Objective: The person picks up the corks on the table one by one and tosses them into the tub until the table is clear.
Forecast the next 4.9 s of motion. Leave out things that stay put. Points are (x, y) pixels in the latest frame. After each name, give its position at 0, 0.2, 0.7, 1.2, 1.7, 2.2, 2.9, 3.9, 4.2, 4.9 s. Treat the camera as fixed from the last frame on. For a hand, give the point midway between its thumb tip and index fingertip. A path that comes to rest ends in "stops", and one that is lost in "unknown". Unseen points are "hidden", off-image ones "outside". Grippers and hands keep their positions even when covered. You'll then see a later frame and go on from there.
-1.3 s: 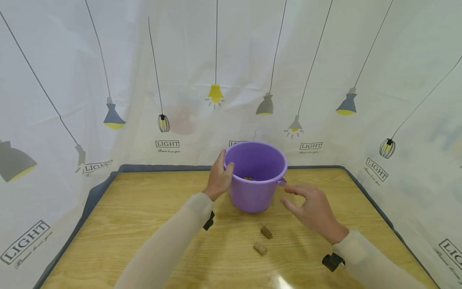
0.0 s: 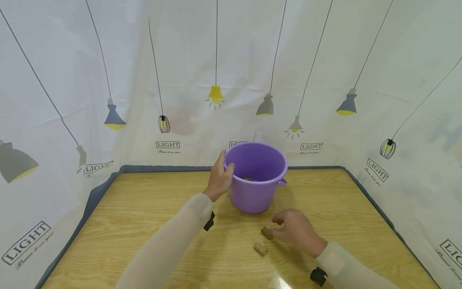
dark brown cork: (266, 233) (266, 233) (266, 232) (266, 233) (267, 224) (269, 210) (270, 193) (267, 166) (264, 164) hidden
right hand: (268, 222) (267, 226) (268, 231) (268, 231) (266, 221) (267, 211) (267, 194) (266, 168) (263, 166) (259, 166)

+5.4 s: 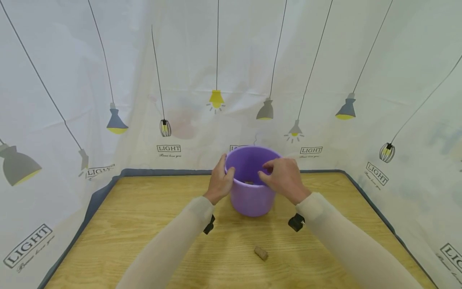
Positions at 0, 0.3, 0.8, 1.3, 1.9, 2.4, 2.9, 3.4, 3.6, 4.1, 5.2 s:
right hand: (260, 169) (259, 171) (260, 176) (263, 185) (264, 196) (262, 208) (259, 219) (259, 232) (258, 238) (260, 246) (260, 244)

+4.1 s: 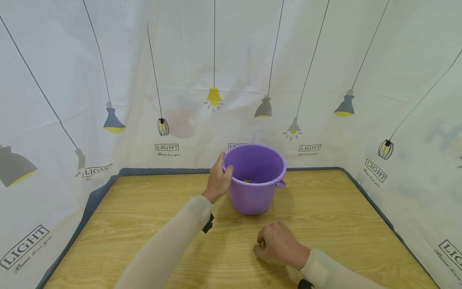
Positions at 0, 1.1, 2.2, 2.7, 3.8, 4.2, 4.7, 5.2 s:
light tan cork: (258, 249) (258, 245) (257, 213) (258, 194) (259, 169) (259, 170) hidden hidden
right hand: (259, 244) (258, 242) (256, 212) (257, 195) (255, 169) (256, 170) (257, 168) (259, 166)

